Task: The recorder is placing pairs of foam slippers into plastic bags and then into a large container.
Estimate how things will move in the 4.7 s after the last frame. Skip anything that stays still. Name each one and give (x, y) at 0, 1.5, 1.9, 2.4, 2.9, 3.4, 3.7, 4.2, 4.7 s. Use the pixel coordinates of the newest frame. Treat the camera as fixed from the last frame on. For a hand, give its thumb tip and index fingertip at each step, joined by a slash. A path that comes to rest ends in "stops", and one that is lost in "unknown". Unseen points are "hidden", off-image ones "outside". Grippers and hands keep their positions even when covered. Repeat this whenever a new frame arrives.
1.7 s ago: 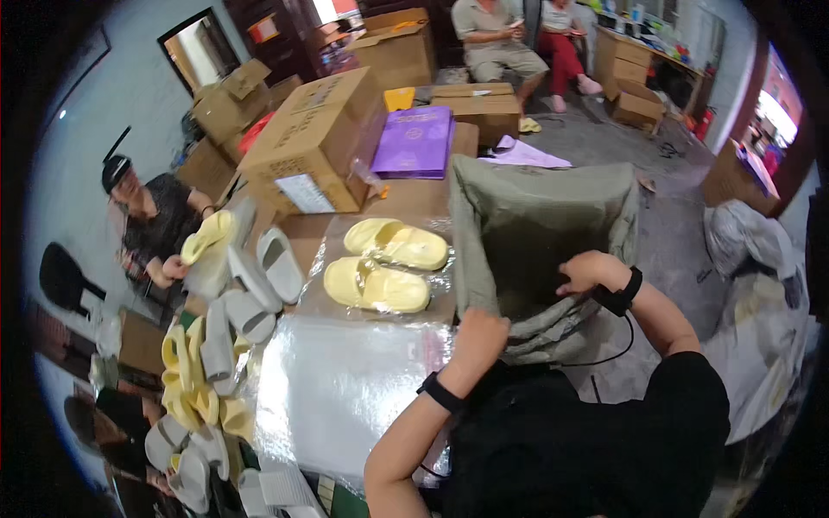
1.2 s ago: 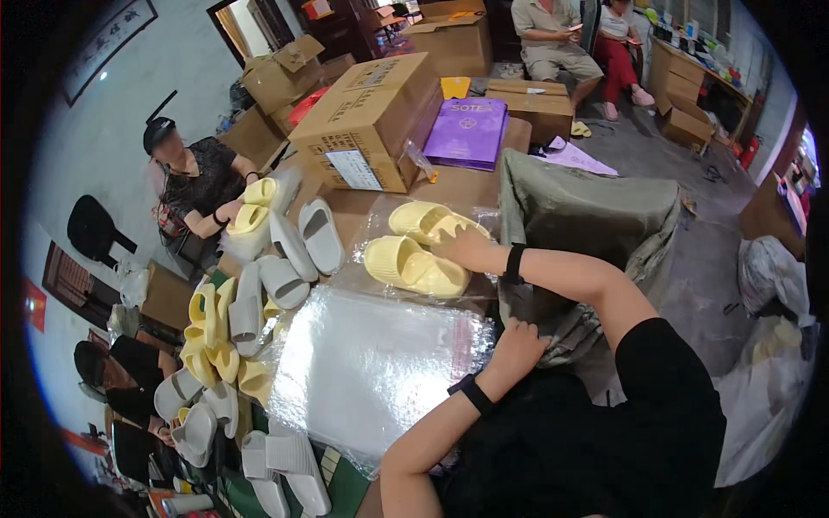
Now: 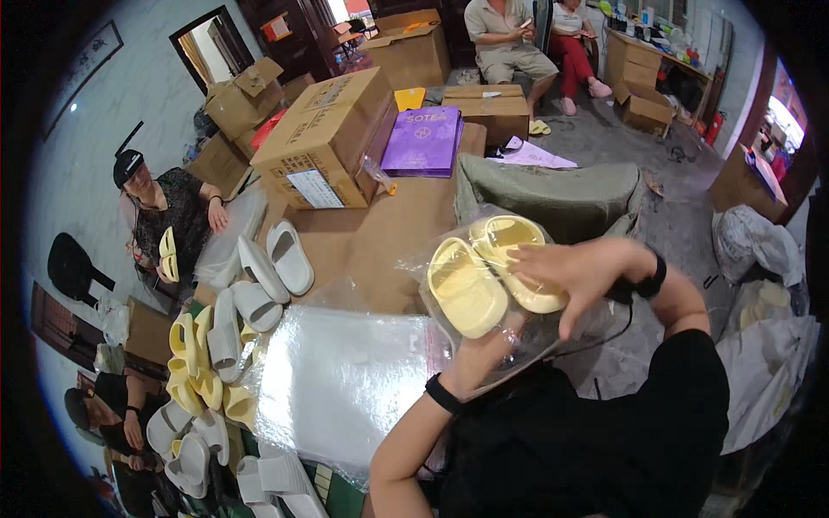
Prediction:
yellow slippers in a clear plastic bag: (492, 275) (523, 263) (531, 288) (531, 288) hidden hidden hidden hidden hidden
large green woven sack: (554, 227) (548, 238) (549, 237) (546, 245) (529, 248) (541, 241) (546, 249) (541, 243) (541, 244)
left hand: (522, 318)/(523, 285) (504, 336)/(550, 318) (502, 335)/(535, 312) (510, 357)/(525, 327) (442, 412)/(417, 398) (430, 435)/(413, 420) (428, 442)/(415, 423) (421, 444)/(414, 428) (440, 438)/(434, 424)
right hand: (563, 334)/(508, 278) (537, 215)/(536, 225) (539, 270)/(529, 251) (574, 329)/(583, 318) (399, 360)/(391, 350) (524, 226)/(526, 184) (554, 225)/(549, 196) (550, 216)/(544, 187) (546, 207)/(540, 177)

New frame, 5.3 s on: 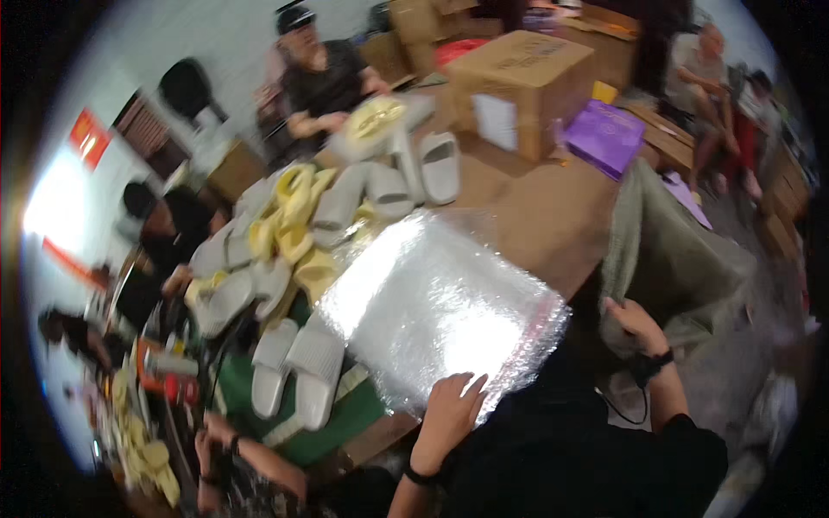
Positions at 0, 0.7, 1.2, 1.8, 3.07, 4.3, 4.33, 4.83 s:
large green woven sack: (674, 265) (642, 288) stops
pair of gray foam slippers: (298, 369) (298, 369) (309, 369) (433, 290) (473, 313) (485, 340) (484, 340) (481, 315)
clear plastic bag: (440, 317) (440, 317) (440, 317) (440, 317) (417, 306) (411, 305) (410, 305) (420, 314)
left hand: (483, 395)/(485, 376) (312, 377)/(278, 375) (297, 377)/(294, 375) (419, 304)/(414, 293) (467, 381)/(458, 361) (422, 351)/(411, 333) (422, 352)/(411, 333) (470, 359)/(469, 336)
right hand: (607, 302)/(616, 311) (487, 364)/(461, 350) (480, 362)/(456, 352) (485, 376)/(469, 358) (520, 321)/(491, 296) (511, 346)/(489, 336) (510, 345)/(488, 335) (502, 347)/(486, 327)

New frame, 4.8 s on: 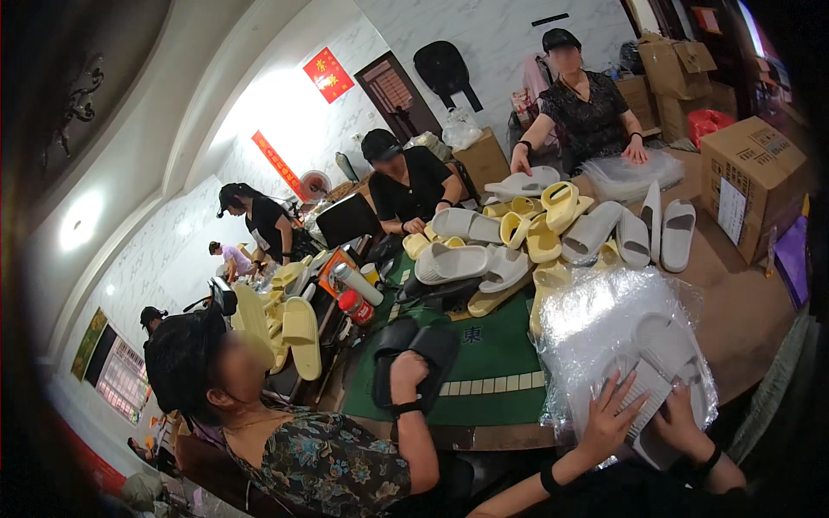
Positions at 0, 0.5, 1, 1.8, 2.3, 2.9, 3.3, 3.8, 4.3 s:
pair of gray foam slippers: (654, 382) (640, 367) (627, 336) (635, 348) (638, 352) (719, 290) stops
clear plastic bag: (622, 352) (627, 361) (625, 351) (634, 359) (641, 367) (724, 304) stops
pair of black foam slippers: (414, 356) (414, 356) (414, 356) (414, 356) (414, 356) (414, 356) (414, 356) (414, 356) (482, 356)
left hand: (631, 411)/(645, 389) (611, 410)/(593, 382) (613, 427)/(599, 396) (615, 419)/(614, 402) (617, 435)/(621, 401) (578, 403)/(540, 377) (576, 383)/(543, 364) (569, 380)/(565, 370) (465, 360)/(438, 346)
right hand: (653, 417)/(654, 393) (637, 382)/(648, 364) (621, 346)/(629, 329) (643, 436)/(643, 401) (672, 368)/(669, 351) (724, 350)/(719, 329) (667, 380)/(688, 352) (649, 374)/(659, 342) (628, 406)/(629, 396)

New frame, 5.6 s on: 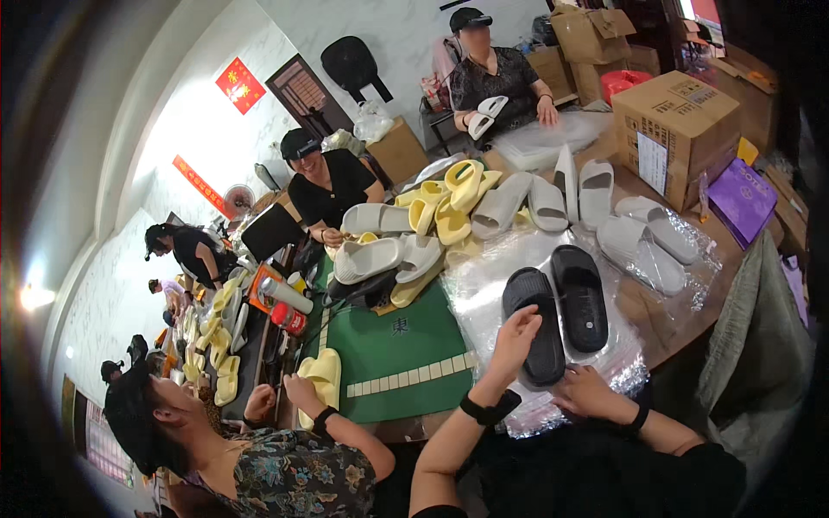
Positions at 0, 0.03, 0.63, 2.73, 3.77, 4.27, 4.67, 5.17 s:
pair of black foam slippers: (560, 311) (560, 311) (552, 325) hidden hidden hidden hidden (618, 375)
clear plastic bag: (544, 330) (544, 330) (544, 330) (549, 315) (532, 320) (540, 315) (532, 319) (528, 322)
left hand: (533, 314)/(534, 308) (537, 320)/(536, 310) (536, 295)/(533, 281) (559, 397)/(563, 377) (544, 397)/(555, 374) (548, 380)/(557, 365) (540, 366)/(541, 352) (542, 363)/(540, 345)
right hand: (554, 401)/(553, 388) (556, 402)/(556, 388) (492, 425)/(483, 399) unknown

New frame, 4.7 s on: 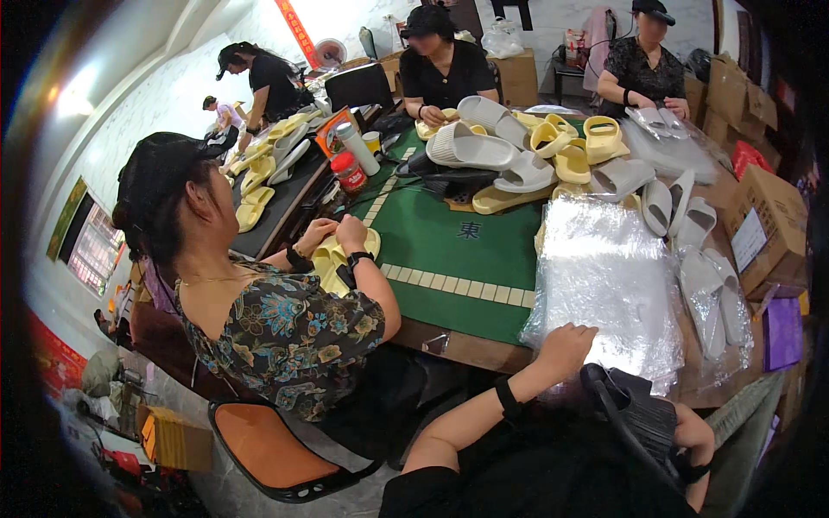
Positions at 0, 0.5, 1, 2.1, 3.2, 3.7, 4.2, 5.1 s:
pair of black foam slippers: hidden (650, 393) (640, 361) (627, 297) (612, 286) (621, 277) (640, 308) (730, 286)
clear plastic bag: (606, 295) (607, 296) (607, 309) (615, 313) (607, 306) (625, 298) (637, 323) (728, 303)
left hand: (586, 344)/(594, 332) (594, 342)/(603, 324) (614, 352)/(621, 336) (578, 374)/(580, 335) (590, 371)/(576, 343) (606, 361)/(599, 326) (610, 408)/(624, 373) (588, 371)/(590, 347)

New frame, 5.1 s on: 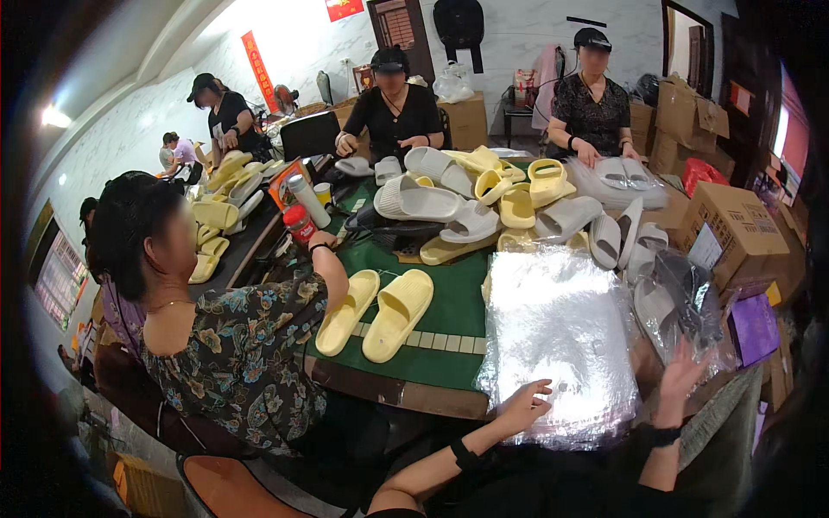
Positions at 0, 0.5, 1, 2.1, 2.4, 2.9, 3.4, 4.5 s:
pair of yellow foam slippers: (376, 313) (376, 313) (389, 308) (422, 317) (485, 308) (588, 314) (585, 324) (612, 448)
left hand: (548, 405)/(548, 382) (523, 371)/(527, 355) (418, 317)/(407, 297) (413, 304)/(412, 302) (460, 305)/(457, 285) (568, 320)/(550, 283) (543, 410)/(547, 391) (548, 395)/(555, 358)
right hand: (698, 347)/(692, 339) (561, 397)/(559, 375) (558, 398)/(557, 375) (550, 400)/(547, 377) (549, 399)/(545, 378) (551, 406)/(548, 393) (572, 355)/(569, 337) (632, 463)/(611, 445)

